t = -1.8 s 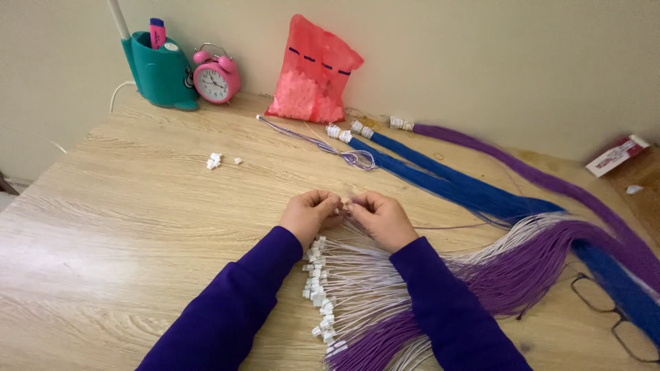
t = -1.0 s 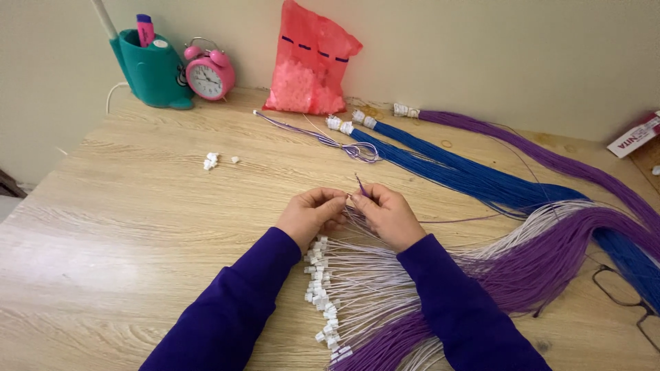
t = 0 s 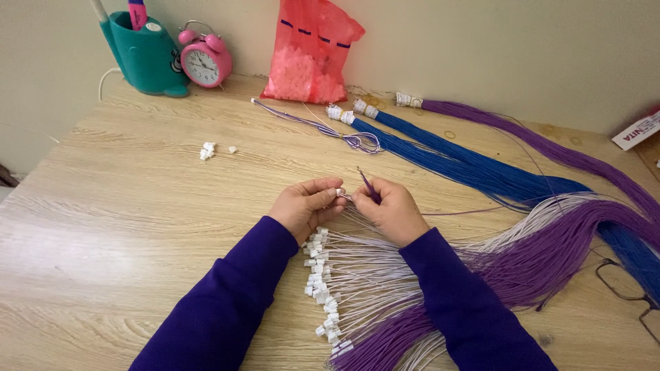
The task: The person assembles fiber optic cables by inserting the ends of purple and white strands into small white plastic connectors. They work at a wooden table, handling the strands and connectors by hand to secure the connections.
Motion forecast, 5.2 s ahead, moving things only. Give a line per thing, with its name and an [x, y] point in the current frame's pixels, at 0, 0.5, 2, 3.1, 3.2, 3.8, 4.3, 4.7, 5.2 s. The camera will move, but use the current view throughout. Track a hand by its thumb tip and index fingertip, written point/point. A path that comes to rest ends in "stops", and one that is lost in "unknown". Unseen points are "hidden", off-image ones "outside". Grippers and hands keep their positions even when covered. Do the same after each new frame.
few loose purple strands: [369, 185] [371, 184] [361, 188] [353, 191] [353, 192] [369, 184] [370, 185] [373, 181] [367, 181]
left hand: [337, 192]/[341, 183] [337, 191]/[340, 182] [340, 193]/[340, 183] [350, 191]/[346, 187] [350, 190]/[347, 187] [334, 194]/[332, 170] [338, 190]/[339, 175] [337, 191]/[338, 180] [338, 191]/[335, 175]
right hand: [355, 199]/[355, 198] [352, 199]/[357, 195] [350, 198]/[356, 197] [351, 201]/[351, 212] [350, 200]/[349, 210] [353, 192]/[352, 194] [355, 193]/[353, 198] [354, 196]/[354, 190] [357, 189]/[356, 193]

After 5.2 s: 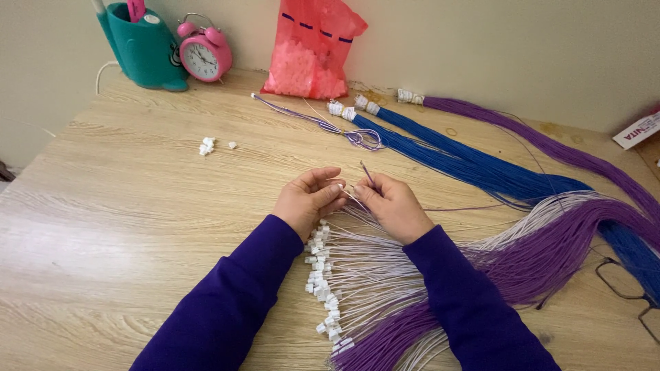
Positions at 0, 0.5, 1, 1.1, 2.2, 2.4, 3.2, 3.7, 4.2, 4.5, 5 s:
bunch of purple and white wires with connectors: hidden hidden hidden hidden hidden hidden [365, 162] [385, 145] [376, 157] stops
few loose purple strands: [369, 177] [366, 183] [367, 182] [367, 182] [360, 185] [361, 185] hidden hidden [360, 182] [357, 189] [359, 177]
left hand: [340, 188]/[337, 171] [339, 187]/[336, 171] [340, 188]/[337, 173] [341, 189]/[337, 172] [343, 192]/[341, 178] [342, 188]/[340, 173] [348, 190]/[345, 182] [341, 224]/[344, 206] [336, 183]/[333, 170] [339, 182]/[341, 176] [328, 183]/[340, 166]
right hand: [359, 186]/[358, 190] [356, 190]/[357, 196] [358, 192]/[359, 196] [358, 193]/[359, 196] [352, 196]/[355, 199] [355, 187]/[356, 192] [368, 174]/[369, 178] [386, 159]/[391, 153] [365, 186]/[363, 187] [357, 194]/[357, 192] [364, 184]/[360, 180]

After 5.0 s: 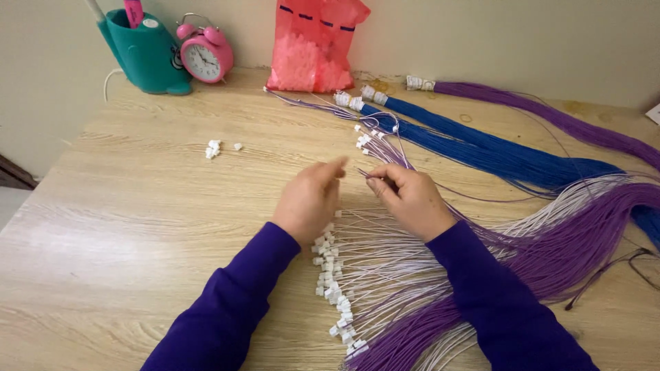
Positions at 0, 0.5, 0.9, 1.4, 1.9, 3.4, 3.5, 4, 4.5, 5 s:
few loose purple strands: [366, 174] [369, 179] [361, 185] [366, 181] [377, 175] [380, 173] [381, 173] [375, 175] [376, 174] [355, 183]
white strand with connector: [338, 213] [338, 213] [339, 214] [346, 201] [355, 182] [348, 182] [349, 182] [351, 181] [357, 183] [344, 175]
left hand: [335, 181]/[346, 163] [329, 196]/[331, 182] [339, 211]/[340, 205] [339, 203]/[343, 194] [348, 180]/[350, 181] [344, 171]/[349, 177] [344, 170]/[348, 177] [347, 168]/[351, 176] [353, 173]/[356, 180] [339, 175]/[343, 169]
right hand: [372, 181]/[367, 177] [372, 186]/[369, 183] [364, 195]/[365, 189] [369, 190]/[371, 187] [365, 190]/[368, 182] [366, 187]/[366, 184] [366, 188]/[366, 185] [363, 188]/[365, 189] [362, 187]/[365, 187] [350, 185]/[342, 184]

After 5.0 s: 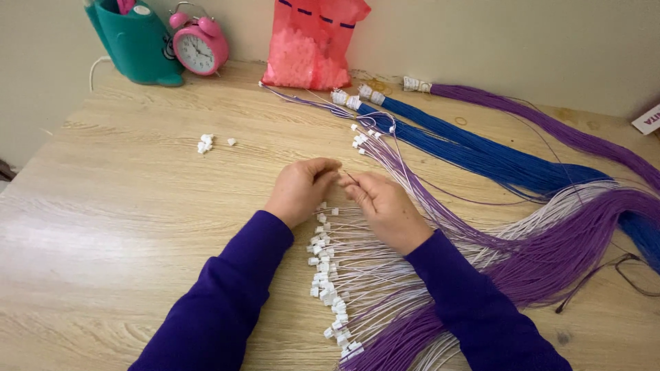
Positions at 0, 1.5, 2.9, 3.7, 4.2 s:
left hand: [335, 172]/[339, 166] [336, 186]/[342, 176] [342, 191]/[346, 180] [345, 191]/[350, 181] [335, 177]/[338, 166]
right hand: [348, 182]/[339, 181] [358, 188]/[356, 186] [357, 192]/[359, 190] [355, 193]/[354, 190] [358, 185]/[357, 178]

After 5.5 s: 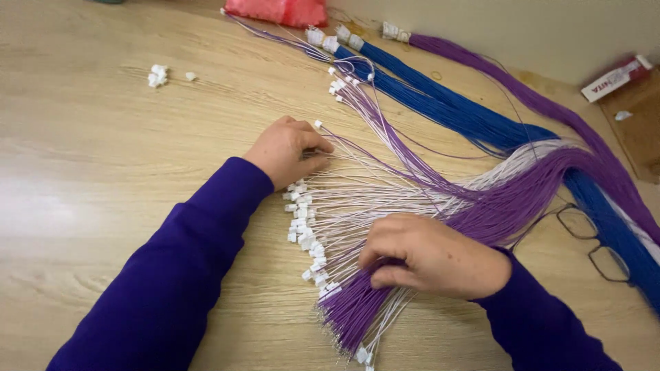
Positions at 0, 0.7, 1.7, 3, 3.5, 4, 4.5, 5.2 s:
white strand with connector: [330, 155] [324, 152] [325, 136] [324, 134] [324, 134] [326, 135] [322, 127] [311, 124]
single purple strand: hidden [356, 250] [355, 111] [341, 133] [340, 133] [339, 135] [333, 129] [329, 132]
left hand: [326, 164]/[330, 151] [323, 156]/[325, 150] [318, 138]/[327, 132] [319, 136]/[323, 124] [319, 136]/[322, 125] [319, 135]/[325, 125] [311, 129]/[319, 123] [303, 116]/[308, 115]
right hand: [366, 282]/[368, 273] [355, 253]/[360, 248] [361, 120]/[350, 118] [347, 144]/[347, 139] [344, 139]/[345, 135] [339, 141]/[341, 138] [339, 146]/[328, 142] [340, 151]/[345, 152]

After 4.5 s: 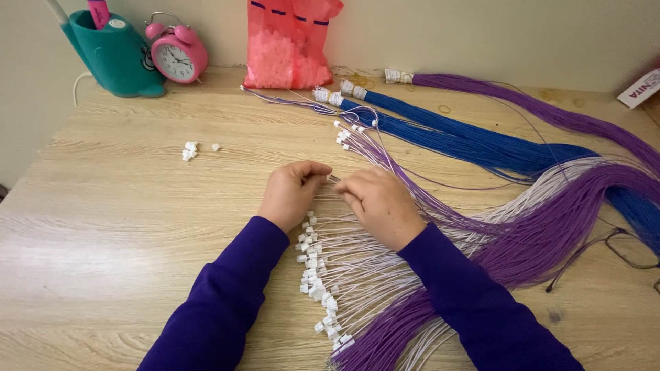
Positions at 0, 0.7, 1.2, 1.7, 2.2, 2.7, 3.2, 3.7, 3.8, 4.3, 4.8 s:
bunch of purple and white wires with connectors: [366, 145] [366, 145] [366, 145] [366, 145] [366, 145] [367, 149] [389, 130] [367, 145] stops
white strand with connector: hidden [312, 195] [312, 195] [313, 192] [311, 194] [308, 186] [307, 175] [319, 177] [319, 176] [321, 176] [317, 171]
single purple strand: hidden hidden hidden hidden hidden hidden hidden hidden hidden [372, 325] [339, 169]
left hand: [323, 178]/[329, 172] [312, 169]/[318, 166] [303, 192]/[320, 178] [313, 200]/[318, 179] [317, 199]/[320, 190] [315, 195]/[318, 183] [320, 181]/[320, 171] [316, 173]/[321, 164] stops
right hand: [344, 195]/[334, 192] [351, 196]/[357, 196] [346, 204]/[354, 203] [346, 204]/[357, 202] [345, 205]/[343, 186] [361, 191]/[359, 179] [399, 156]/[402, 155] [364, 263]/[358, 258] [368, 286]/[370, 279] [370, 326]/[378, 318] [351, 175]/[348, 176]

